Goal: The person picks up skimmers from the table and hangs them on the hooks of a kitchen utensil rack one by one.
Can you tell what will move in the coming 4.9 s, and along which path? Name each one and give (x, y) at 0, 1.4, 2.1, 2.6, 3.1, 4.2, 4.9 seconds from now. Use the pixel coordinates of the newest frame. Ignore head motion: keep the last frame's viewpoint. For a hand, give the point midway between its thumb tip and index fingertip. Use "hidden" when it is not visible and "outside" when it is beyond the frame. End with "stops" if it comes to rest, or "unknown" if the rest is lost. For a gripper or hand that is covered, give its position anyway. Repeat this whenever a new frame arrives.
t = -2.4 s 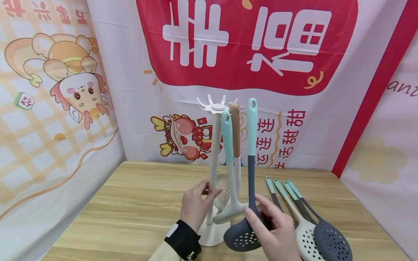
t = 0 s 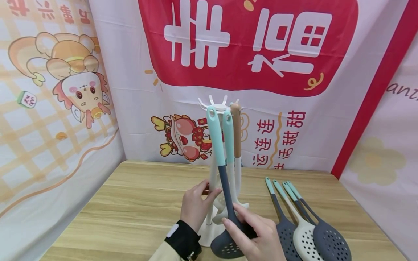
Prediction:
dark gray skimmer with mint handle: (225, 181) (226, 180) (227, 180) (226, 177) (222, 170) stops
right hand: (224, 212) (223, 211) (224, 209) (220, 204) (218, 197) (238, 193) (273, 185)

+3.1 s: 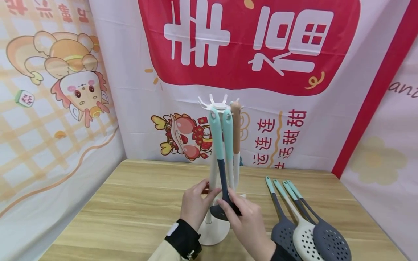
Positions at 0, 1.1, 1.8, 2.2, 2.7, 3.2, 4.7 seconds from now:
right hand: (218, 196) (239, 193) (273, 184) (294, 194) (305, 202) (307, 214) (311, 211)

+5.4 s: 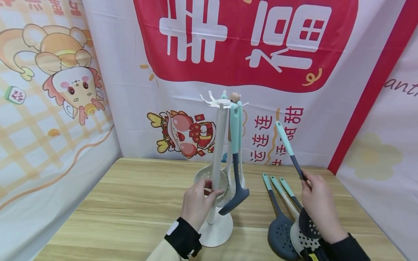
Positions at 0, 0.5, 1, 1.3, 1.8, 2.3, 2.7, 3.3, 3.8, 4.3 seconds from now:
dark gray skimmer with mint handle: (304, 180) (292, 165) (282, 163) (278, 163) (280, 163) (279, 164) (278, 166) (275, 168) (271, 170) (259, 172)
white utensil rack with hooks: (216, 169) (220, 169) (223, 169) stops
left hand: (216, 186) (219, 187) (221, 187) (223, 187) (224, 187) (225, 184) (225, 180) stops
right hand: (299, 177) (290, 168) (283, 172) (280, 173) (282, 174) (281, 176) (280, 178) (277, 180) (273, 181) (259, 185)

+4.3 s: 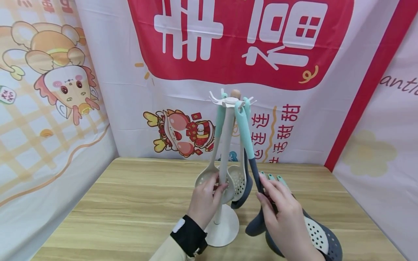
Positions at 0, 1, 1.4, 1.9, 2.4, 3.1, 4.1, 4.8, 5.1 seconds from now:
dark gray skimmer with mint handle: (255, 170) (247, 167) (245, 161) stops
white skimmer with mint handle: (296, 211) (296, 211) (296, 211) (296, 211) (292, 206) (292, 206) (276, 170) (274, 154) (273, 155)
right hand: (255, 183) (246, 189) (263, 184) (287, 192) (291, 202) (289, 209) (289, 183) (285, 184) (281, 186)

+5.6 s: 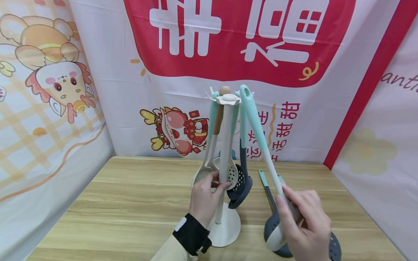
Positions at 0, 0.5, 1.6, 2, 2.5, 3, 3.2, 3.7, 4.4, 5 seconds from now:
white skimmer with mint handle: (272, 169) (270, 173) (264, 174) (261, 174) (251, 169) (247, 165) (247, 165) (248, 160) stops
right hand: (276, 189) (274, 190) (270, 194) (264, 195) (251, 196) (247, 199) (252, 197) (276, 190) (273, 205) (272, 209)

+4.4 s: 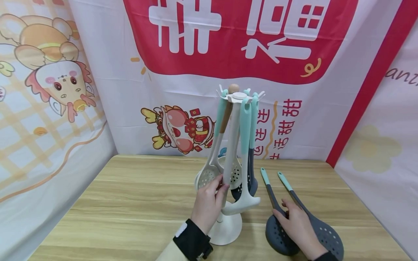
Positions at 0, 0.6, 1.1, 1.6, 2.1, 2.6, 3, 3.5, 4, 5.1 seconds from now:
dark gray skimmer with mint handle: (276, 206) (277, 207) (277, 206) (281, 194) (287, 172) (284, 163) (272, 170) (268, 173) (264, 175) (257, 174)
right hand: (275, 203) (274, 207) (274, 207) (275, 197) (281, 185) (275, 194) (269, 201) (266, 204) (266, 204) (258, 205)

